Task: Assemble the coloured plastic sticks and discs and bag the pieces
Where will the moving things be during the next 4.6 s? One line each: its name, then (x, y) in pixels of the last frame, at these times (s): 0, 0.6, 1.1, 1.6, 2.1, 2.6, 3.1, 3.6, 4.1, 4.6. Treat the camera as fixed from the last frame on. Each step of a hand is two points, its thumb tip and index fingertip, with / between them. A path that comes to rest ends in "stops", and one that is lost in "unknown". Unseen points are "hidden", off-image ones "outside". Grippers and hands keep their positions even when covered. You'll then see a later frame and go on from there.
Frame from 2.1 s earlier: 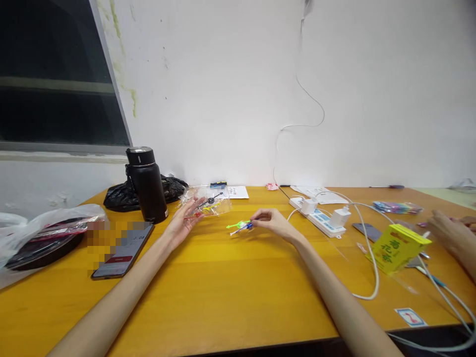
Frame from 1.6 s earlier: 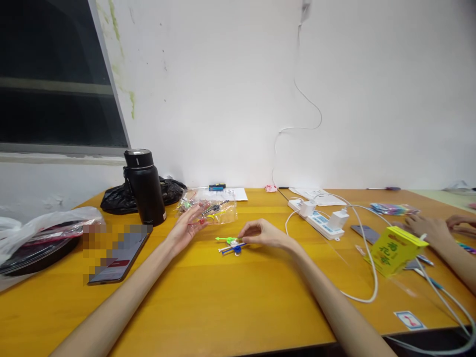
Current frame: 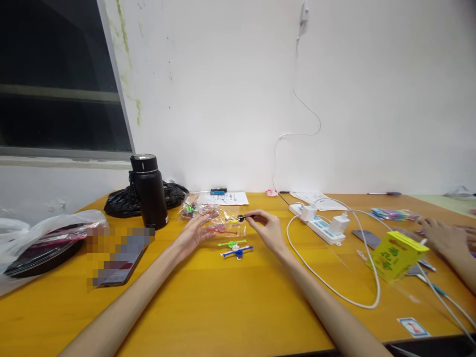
clear plastic bag: (224, 222) (212, 210) (220, 216) (222, 221) (223, 226) (223, 230) (218, 220) (204, 209) (220, 220) (224, 221)
black plastic stick: (239, 218) (252, 214) (232, 234) stops
black plastic disc: (241, 218) (254, 215) (234, 235) stops
yellow plastic stick: (234, 219) (246, 212) (233, 239) (231, 238) hidden hidden hidden hidden hidden hidden
red stick with red disc: (220, 229) (210, 217) (215, 223) (217, 227) (221, 233) (223, 237) (236, 222) (230, 235) stops
left hand: (211, 217)/(212, 211) (199, 209)/(201, 205) (205, 213)/(208, 208) (208, 214)/(210, 209) (213, 218)/(215, 214) (214, 219)/(218, 216) (208, 214)/(210, 209) (190, 208)/(194, 204) (206, 211)/(212, 206) (208, 212)/(215, 207)
right hand: (248, 217)/(246, 217) (258, 214)/(258, 212) (240, 238)/(237, 237) (248, 218)/(244, 217) (236, 239)/(235, 237) (235, 249)/(234, 246) (250, 217)/(249, 220) (241, 228)/(243, 231) (246, 217)/(244, 216) (247, 222)/(249, 213)

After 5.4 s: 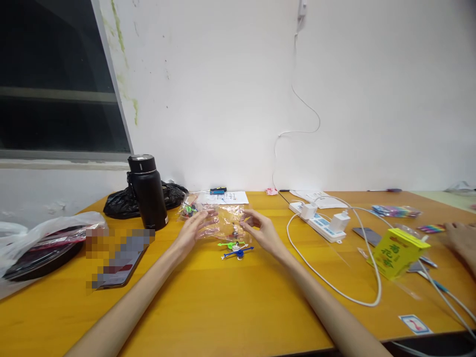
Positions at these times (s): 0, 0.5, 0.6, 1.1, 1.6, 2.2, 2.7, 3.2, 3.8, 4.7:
clear plastic bag: (224, 221) (223, 224) (223, 225) (222, 229) (213, 238) (195, 231) (197, 240) (190, 233) stops
left hand: (209, 212)/(215, 211) (208, 213)/(209, 213) (208, 214)/(209, 212) (224, 238)/(219, 203) (207, 253)/(214, 219) (181, 246)/(187, 213) (187, 249)/(192, 228) (188, 241)/(188, 228) (193, 239)/(194, 224) (237, 261)/(242, 241)
right hand: (241, 223)/(238, 214) (240, 226)/(238, 214) (240, 226)/(237, 211) (236, 233)/(233, 215) (235, 234)/(228, 222) (245, 222)/(240, 218) (248, 221)/(244, 218) (248, 223)/(242, 222) (246, 225)/(240, 224) (238, 235)/(236, 242)

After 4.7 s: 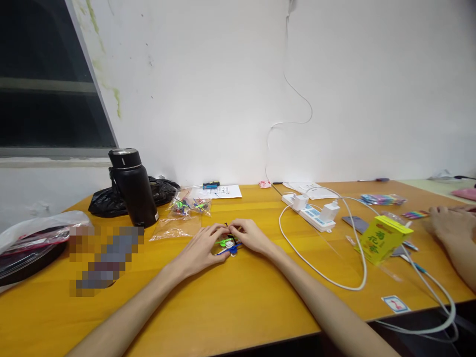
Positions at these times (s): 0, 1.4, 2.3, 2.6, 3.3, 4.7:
black plastic stick: (228, 229) (240, 211) (219, 217) (218, 215) (225, 224) (223, 225)
black plastic disc: hidden (238, 211) (220, 220) (219, 219) hidden (217, 228)
left hand: (228, 254)/(234, 234) (232, 255)/(234, 242) (222, 227)/(224, 219) (221, 225)/(222, 224) (224, 227)/(222, 235) (219, 227)/(219, 235)
right hand: (230, 228)/(228, 236) (240, 215)/(236, 210) (222, 227)/(219, 210) (225, 225)/(220, 214) (229, 227)/(220, 221) (225, 222)/(224, 229)

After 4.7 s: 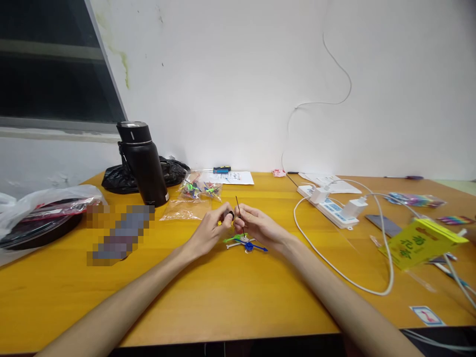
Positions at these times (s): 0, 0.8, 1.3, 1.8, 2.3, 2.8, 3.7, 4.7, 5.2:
black plastic stick: (240, 213) (249, 200) (239, 205) stops
black plastic disc: (231, 215) hidden hidden (229, 210) (240, 200) (274, 205) hidden hidden (277, 208)
yellow plastic stick: (220, 223) (220, 223) (220, 223) (220, 223) (220, 223) (220, 223) (220, 223) (228, 225) (232, 226)
left hand: (233, 215)/(233, 223) (235, 213)/(231, 224) (237, 217)/(232, 226) (230, 206)/(229, 218) (226, 204)/(230, 216) (230, 211)/(231, 217) (231, 214)/(231, 218) (235, 231)/(234, 232) (235, 219)/(235, 223)
right hand: (242, 210)/(239, 217) (249, 202)/(249, 198) (246, 205)/(243, 205) (245, 200)/(239, 199) (240, 207)/(237, 200) (273, 208)/(271, 203) (258, 210)/(255, 203) (260, 209)/(256, 203) (247, 212)/(240, 214)

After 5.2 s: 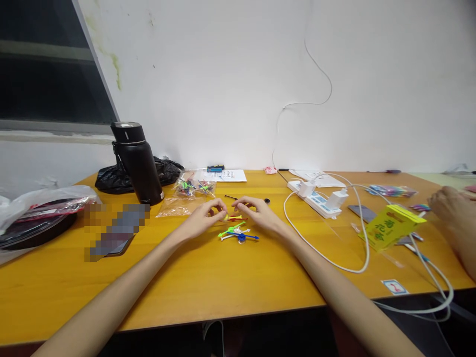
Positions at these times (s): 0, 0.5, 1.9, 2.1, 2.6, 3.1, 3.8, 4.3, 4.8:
yellow plastic stick: (223, 212) (228, 204) (219, 201) (219, 203) (223, 201) (219, 194) (224, 192) (238, 188) hidden
yellow plastic disc: hidden (224, 208) (218, 200) (219, 201) (220, 201) (220, 199) (222, 198) hidden hidden
left hand: (228, 211)/(228, 215) (224, 204)/(223, 206) (216, 195)/(219, 194) (217, 197)/(219, 196) (218, 197)/(220, 196) (219, 199)/(219, 198) (224, 198)/(224, 202) (218, 194)/(218, 198) (220, 196)/(220, 197)
right hand: (239, 205)/(233, 207) (243, 201)/(238, 200) (239, 203)/(237, 202) (240, 202)/(238, 202) (240, 198)/(238, 198) (223, 201)/(219, 196) (226, 198)/(223, 196) (238, 186)/(236, 191) (234, 200)/(232, 201)

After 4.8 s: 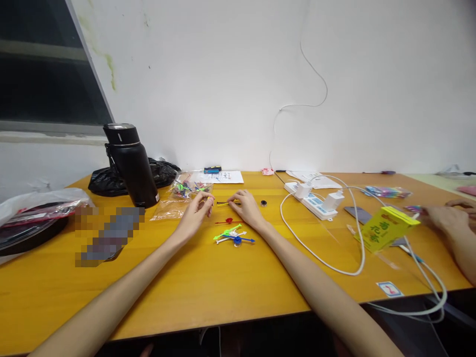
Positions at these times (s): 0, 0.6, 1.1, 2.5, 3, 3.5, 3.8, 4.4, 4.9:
yellow plastic disc: hidden (216, 204) hidden hidden hidden (253, 203) stops
red stick with red disc: (228, 220) (228, 220) (228, 220) (230, 223) (226, 208) stops
left hand: (216, 199)/(216, 200) (216, 200)/(218, 200) (217, 204)/(220, 206) (224, 226)/(223, 227) (220, 211)/(219, 214) (221, 207)/(219, 208) (222, 205)/(220, 205) (227, 213)/(232, 207) (230, 212)/(230, 214)
right hand: (230, 203)/(228, 203) (221, 203)/(217, 196) (246, 195)/(244, 189) (241, 204)/(239, 205) (231, 212)/(224, 204) (228, 212)/(220, 207) (229, 211)/(221, 208) (228, 210)/(224, 209) (229, 209)/(226, 207)

